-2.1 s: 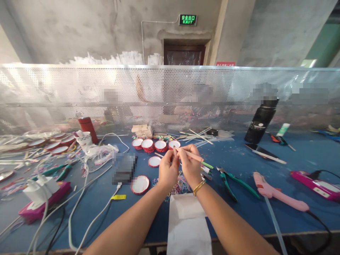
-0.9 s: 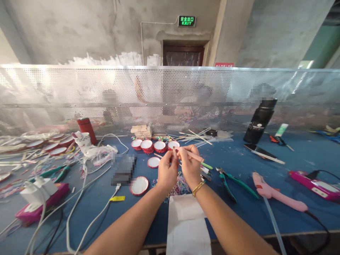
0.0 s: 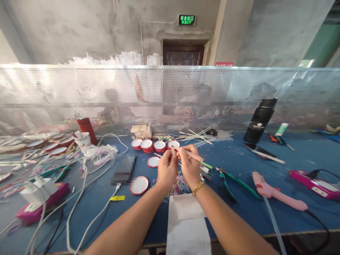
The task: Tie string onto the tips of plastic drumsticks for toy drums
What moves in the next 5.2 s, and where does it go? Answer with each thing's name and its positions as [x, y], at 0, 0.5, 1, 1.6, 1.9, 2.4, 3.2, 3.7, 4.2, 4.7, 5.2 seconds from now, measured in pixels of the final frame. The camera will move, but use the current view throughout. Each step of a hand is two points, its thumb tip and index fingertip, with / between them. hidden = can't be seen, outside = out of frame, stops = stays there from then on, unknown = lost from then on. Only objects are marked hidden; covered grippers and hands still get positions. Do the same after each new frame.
right hand: [180, 147]/[182, 152] [179, 148]/[181, 153] [180, 148]/[182, 152] [179, 148]/[181, 152] [180, 147]/[182, 152] [179, 147]/[181, 152] [182, 146]/[182, 144] [175, 150]/[182, 144] [177, 148]/[185, 144] [188, 143]/[184, 142] [178, 149]/[182, 150]

